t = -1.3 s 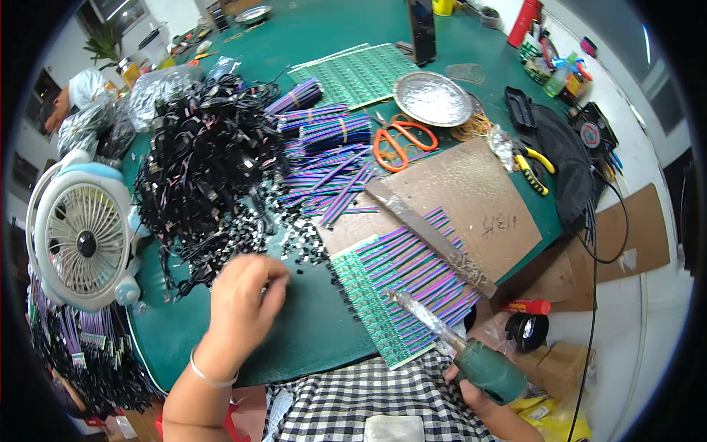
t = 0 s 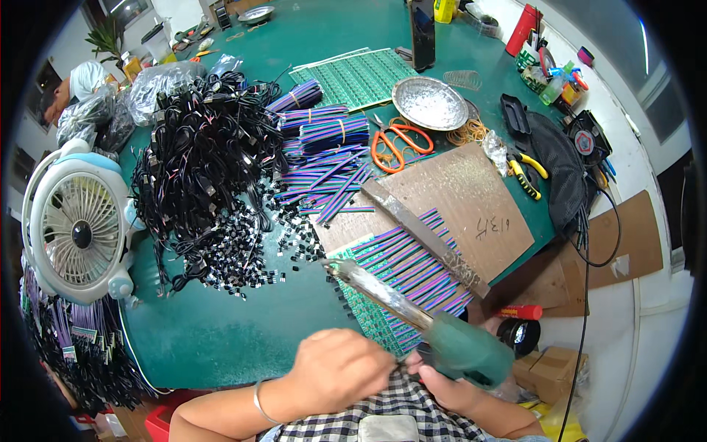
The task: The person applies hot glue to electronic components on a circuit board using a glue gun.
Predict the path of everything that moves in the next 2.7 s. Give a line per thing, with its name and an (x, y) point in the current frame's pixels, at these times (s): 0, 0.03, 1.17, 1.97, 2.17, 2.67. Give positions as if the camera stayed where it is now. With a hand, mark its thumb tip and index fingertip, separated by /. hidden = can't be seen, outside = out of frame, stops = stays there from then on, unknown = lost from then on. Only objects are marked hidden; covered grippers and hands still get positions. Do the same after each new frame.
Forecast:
green-handled soldering iron: (434, 328) (443, 335) (447, 364) (445, 368) (451, 366) (445, 365)
small black electronic component: (400, 360) (391, 356) (357, 323) (357, 323) (357, 323) hidden
left hand: (381, 367)/(385, 357) (375, 362)/(378, 353) (350, 332)/(346, 328) unknown
right hand: (415, 369)/(410, 362) (418, 370)/(414, 361) (444, 385)/(442, 378) (437, 398)/(446, 374) (444, 392)/(444, 380) (441, 396)/(445, 374)

